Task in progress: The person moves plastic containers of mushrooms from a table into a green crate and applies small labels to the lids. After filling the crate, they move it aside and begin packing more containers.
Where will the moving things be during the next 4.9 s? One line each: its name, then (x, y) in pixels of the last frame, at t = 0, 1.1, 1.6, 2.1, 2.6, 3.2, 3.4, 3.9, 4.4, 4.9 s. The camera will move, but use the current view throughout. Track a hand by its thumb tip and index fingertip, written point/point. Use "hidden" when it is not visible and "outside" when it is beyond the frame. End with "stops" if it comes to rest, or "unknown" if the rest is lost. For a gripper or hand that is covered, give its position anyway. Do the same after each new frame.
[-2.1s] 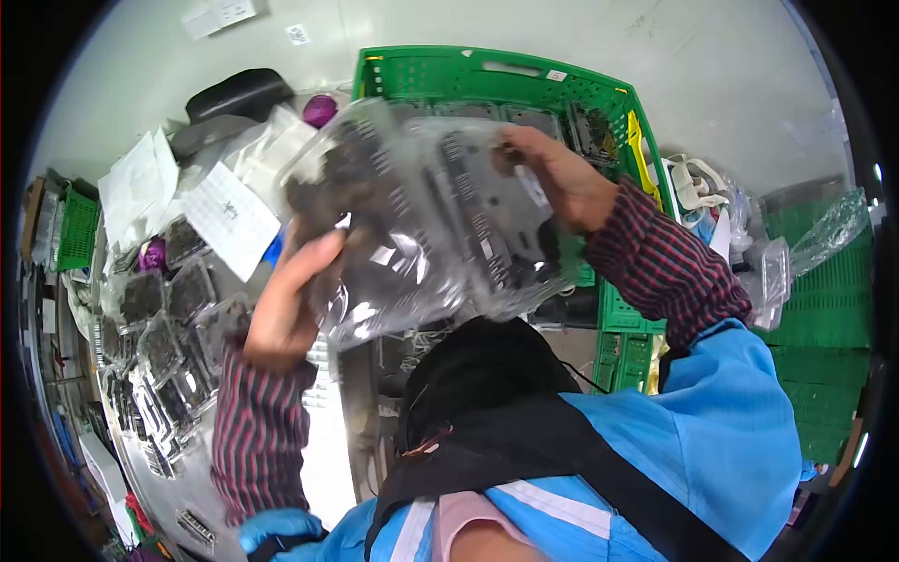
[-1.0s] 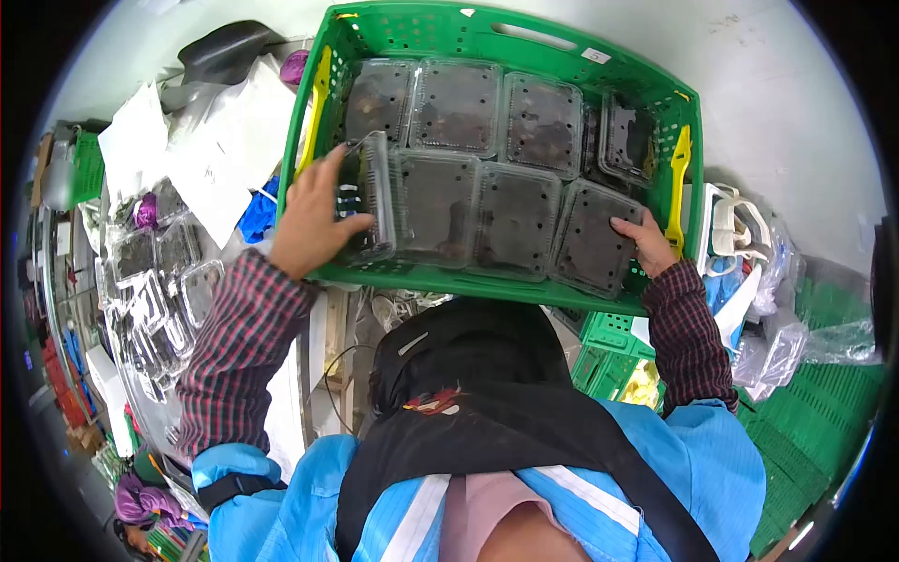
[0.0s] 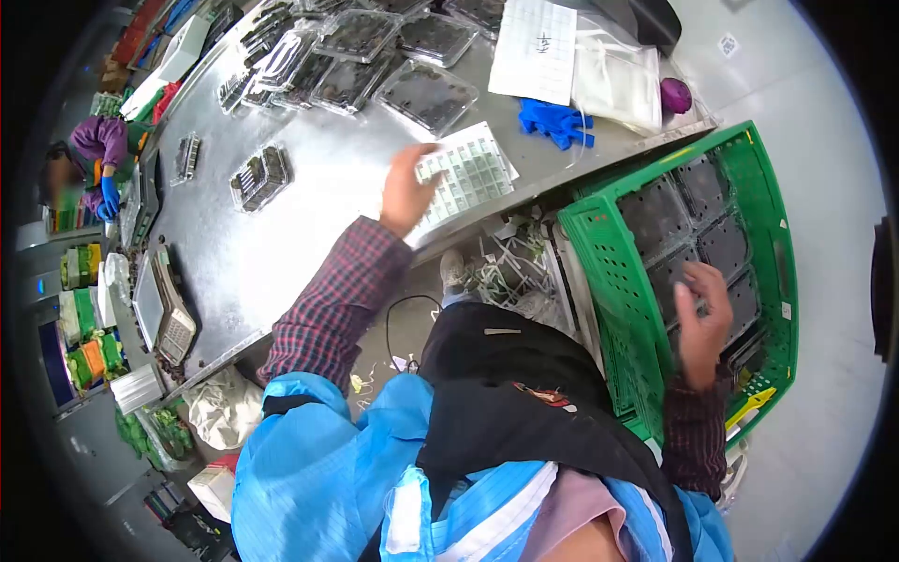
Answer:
sheet of green labels: (464, 176) (441, 184) (435, 177) (402, 170) (394, 174) (329, 206) (380, 190) (568, 274) (655, 314) (673, 332)
small green label: hidden hidden hidden hidden hidden hidden hidden (752, 197) (718, 172) (718, 172)
left hand: (441, 178)/(436, 151) (381, 190)/(363, 182) (377, 183)/(356, 174) (352, 169)/(350, 148) (344, 170)/(334, 161) (321, 159)/(322, 159) (327, 134)/(323, 141) (539, 124)/(520, 130) (683, 207)/(668, 210) (718, 242)/(707, 242)
right hand: (677, 290)/(684, 268) (500, 151)/(510, 126) (492, 157)/(490, 138) (476, 155)/(476, 124) (468, 142)/(478, 116) (337, 158)/(332, 146) (365, 153)/(352, 132) (754, 197)/(750, 193) (747, 234)/(754, 227) (756, 257)/(759, 248)

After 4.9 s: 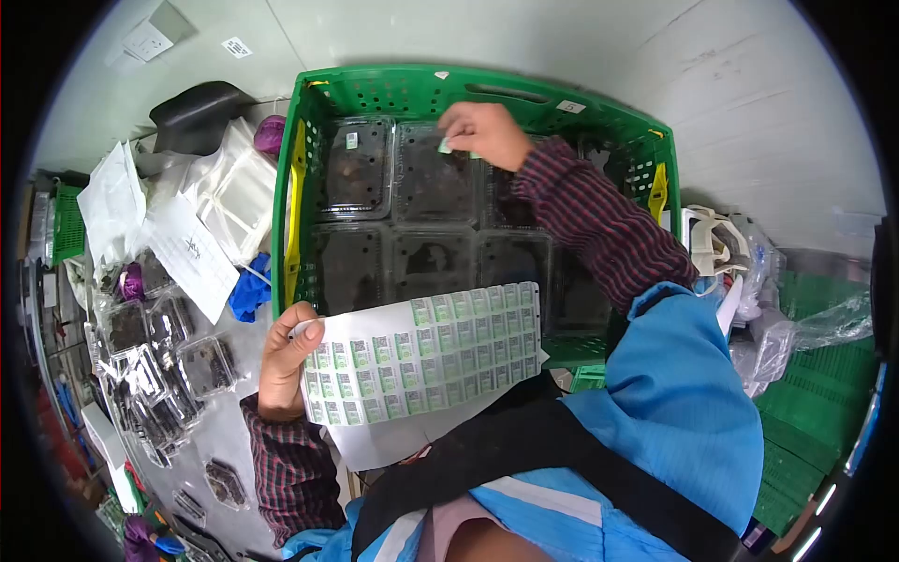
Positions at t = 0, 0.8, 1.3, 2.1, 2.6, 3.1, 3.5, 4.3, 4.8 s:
sheet of green labels: (421, 362) (439, 365) (455, 361) (429, 366) (415, 375) (391, 395) (393, 402) (408, 396) (332, 387)
small green label: (475, 153) (516, 148) (516, 148) (516, 148) (516, 148) (516, 148) (516, 148) (516, 148) hidden
left hand: (313, 322)/(310, 335) (344, 323)/(337, 335) (367, 316)/(359, 328) (329, 360)/(327, 373) (306, 380)/(308, 391) (284, 420)/(287, 431) (286, 427)/(288, 437) (303, 402)/(304, 414) (262, 440)/(267, 443)
right hand: (454, 143)/(448, 129) (541, 140)/(527, 111) (614, 160)/(590, 140) (423, 334)/(418, 324) (415, 337)/(362, 301) (346, 263)/(310, 211) (391, 231)/(363, 191) (573, 263)/(580, 249) (551, 227)/(559, 214)

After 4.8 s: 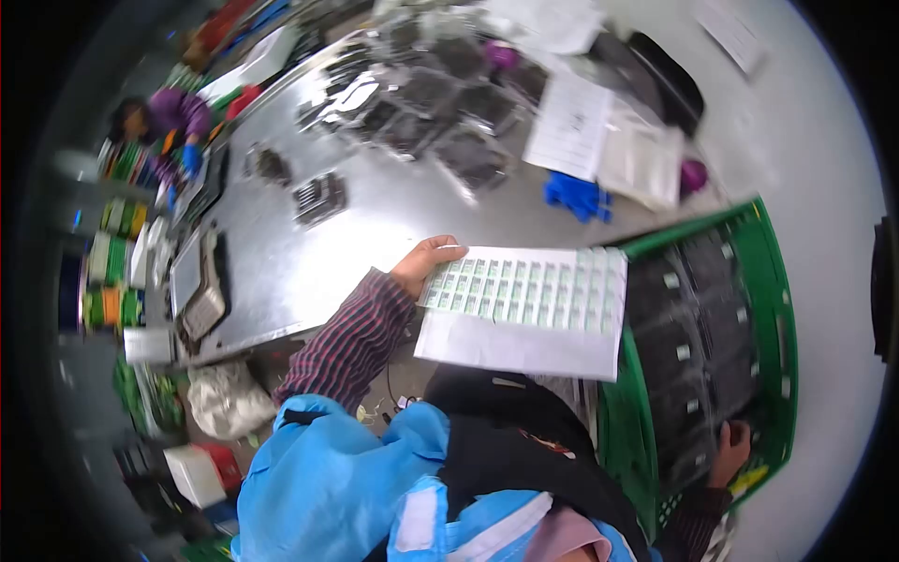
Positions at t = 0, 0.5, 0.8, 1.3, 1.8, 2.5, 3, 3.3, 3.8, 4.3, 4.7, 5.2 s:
sheet of green labels: (523, 306) (482, 252) (480, 213) stops
clear plastic mushroom container: (320, 198) (320, 198) (320, 198) (311, 211) (314, 180) (302, 177) (302, 177) (302, 177) (324, 203) (309, 218) (391, 195) (735, 399)
clear plastic mushroom container: (272, 167) (272, 167) (267, 165) (276, 164) (276, 164) (276, 164) (276, 164) (276, 164) (295, 219) (299, 254) (375, 186) (726, 338)
clear plastic mushroom container: hidden (247, 161) (247, 161) (252, 152) (257, 175) (289, 150) (282, 179) (279, 188) (287, 194) (290, 237) (351, 166) (760, 303)
clear plastic mushroom container: hidden (358, 103) (358, 103) (358, 103) (358, 103) (358, 103) (348, 96) (309, 150) (326, 177) (322, 194) (430, 182) (775, 380)
left hand: (462, 250)/(458, 256) (329, 206)/(324, 201) (261, 165)/(245, 170) (253, 147)/(248, 144) (249, 178)/(248, 186) (271, 157)/(287, 150) (264, 185)/(268, 190) (260, 191)/(262, 193) (270, 193)/(281, 195) (267, 240)/(284, 236) (308, 181)/(330, 179) (747, 292)/(748, 289)
right hand: (725, 425)/(731, 425) (482, 207)/(483, 191) (331, 176)/(334, 159) (311, 201)/(325, 196) (337, 176)/(320, 171) (327, 159)/(333, 145) (349, 115)/(342, 108) (302, 185)/(297, 181) (316, 155)/(356, 151) (327, 171)/(326, 181) (454, 167)/(448, 168) (790, 393)/(785, 377)

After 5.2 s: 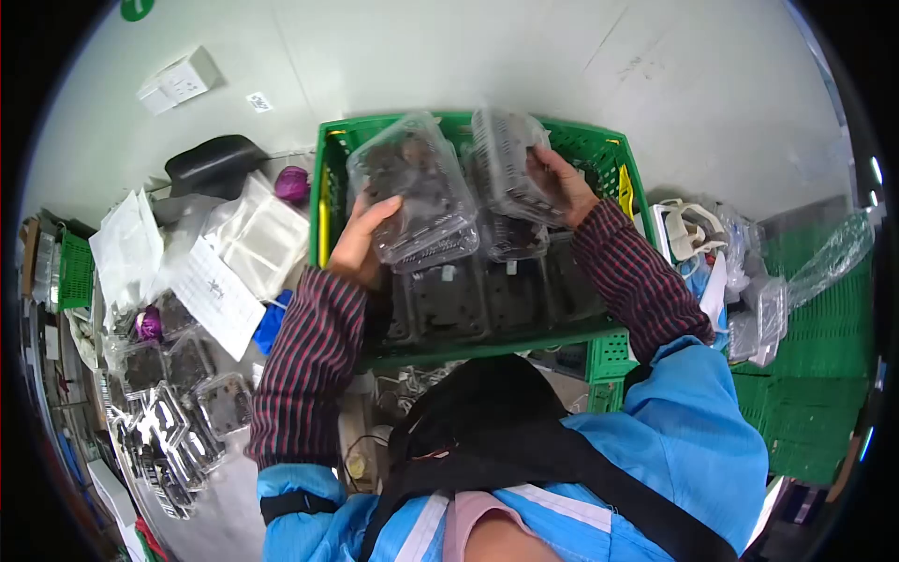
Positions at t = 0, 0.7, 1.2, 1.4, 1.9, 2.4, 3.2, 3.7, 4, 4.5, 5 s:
clear plastic mushroom container: (511, 228) (529, 184) stops
clear plastic mushroom container: (433, 239) (452, 194) stops
clear plastic mushroom container: (410, 183) (346, 212) (370, 207) (377, 201) stops
clear plastic mushroom container: (513, 164) (583, 183) (578, 193) hidden hidden hidden hidden hidden (590, 193) stops
clear plastic mushroom container: (177, 484) (177, 484) (177, 484) (177, 484) (171, 482) (192, 478) (190, 470) (216, 528) (198, 461) (455, 269) (367, 301)
clear plastic mushroom container: (183, 465) (183, 465) (183, 465) (183, 465) (183, 465) (183, 465) (203, 486) (220, 519) (215, 458) (454, 325) (452, 281)
clear plastic mushroom container: (167, 414) (167, 414) (167, 414) (167, 414) (167, 418) (190, 419) (192, 444) (206, 482) (245, 448) (550, 264) (589, 277)
clear plastic mushroom container: (201, 448) (201, 448) (201, 448) (201, 448) (201, 448) (201, 448) (212, 458) (210, 505) (234, 456) (542, 318) (525, 279)
left hand: (389, 205)/(392, 192) (339, 209)/(314, 201) (387, 234)/(358, 204) (257, 376)/(236, 363) (185, 494)/(176, 493) (185, 490)/(189, 492) (185, 491)/(181, 472) (221, 549)/(219, 533) (202, 505)/(208, 504) (447, 288)/(424, 248) (351, 310)/(327, 310)
right hand: (533, 151)/(514, 150) (603, 167)/(595, 155) (517, 220)/(508, 180) (442, 217)/(434, 180) (163, 412)/(151, 399) (177, 425)/(169, 396) (184, 453)/(186, 425) (192, 476)/(197, 477) (241, 429)/(245, 432) (568, 260)/(556, 255) (617, 269)/(608, 267)

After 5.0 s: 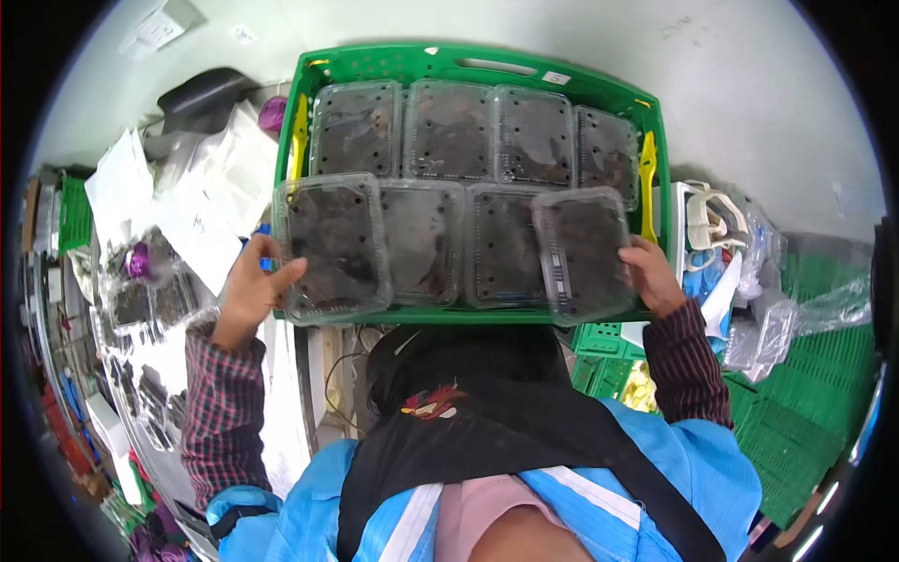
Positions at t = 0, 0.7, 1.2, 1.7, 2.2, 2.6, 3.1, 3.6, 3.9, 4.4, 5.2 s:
sheet of green labels: (259, 364) (259, 364) (262, 347) (249, 375) (243, 384) (236, 382) (228, 376) (220, 356) (224, 350) (291, 364) (408, 277)
clear plastic mushroom container: (334, 246) (339, 226) stops
clear plastic mushroom container: (584, 254) hidden hidden hidden hidden hidden hidden (599, 242) stops
left hand: (306, 261)/(284, 259) (258, 321)/(236, 307) (230, 354)/(216, 345) (211, 350)/(214, 345) (207, 347)/(215, 343) (204, 350)/(212, 344) (188, 356)/(195, 319) (202, 342)/(206, 302) (210, 326)/(215, 281) (238, 347)/(256, 290) (405, 211)/(425, 176)
right hand: (620, 250)/(611, 244) (512, 211)/(519, 165) (246, 313)/(234, 297) (205, 340)/(200, 335) (202, 334)/(169, 326) (194, 330)/(166, 273) (202, 353)/(168, 369) (220, 336)/(166, 368) (238, 333)/(191, 344) (368, 80)/(320, 52) (557, 93)/(557, 58)

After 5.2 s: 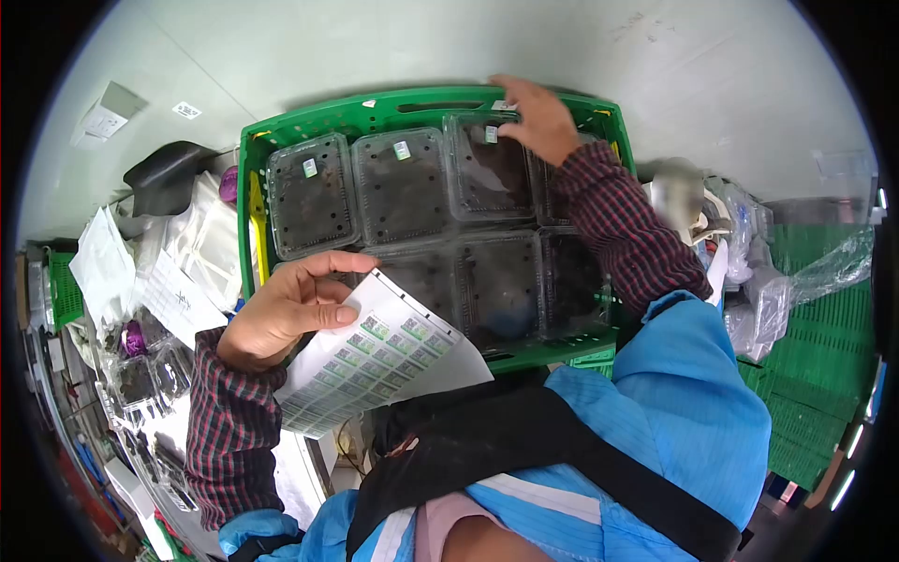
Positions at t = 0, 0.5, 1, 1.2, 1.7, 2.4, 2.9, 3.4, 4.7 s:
sheet of green labels: (377, 358) (413, 328) (411, 304) (400, 298) (382, 304) (374, 318) (366, 350) (374, 348) (311, 403)
left hand: (354, 317)/(370, 267) (414, 262)/(424, 224) (319, 343)/(305, 333) (321, 331)/(304, 314) (315, 340)/(289, 305) (285, 345)/(290, 344) (319, 344)/(311, 329) (324, 343)/(317, 327) (252, 467)/(243, 444)
right hand: (505, 126)/(499, 88) (536, 159)/(533, 140) (468, 220)/(465, 194) (467, 215)/(469, 198) (456, 225)/(462, 159) (452, 210)/(448, 184) (307, 328)/(297, 319) (324, 309)/(266, 279) (300, 293)/(250, 248)

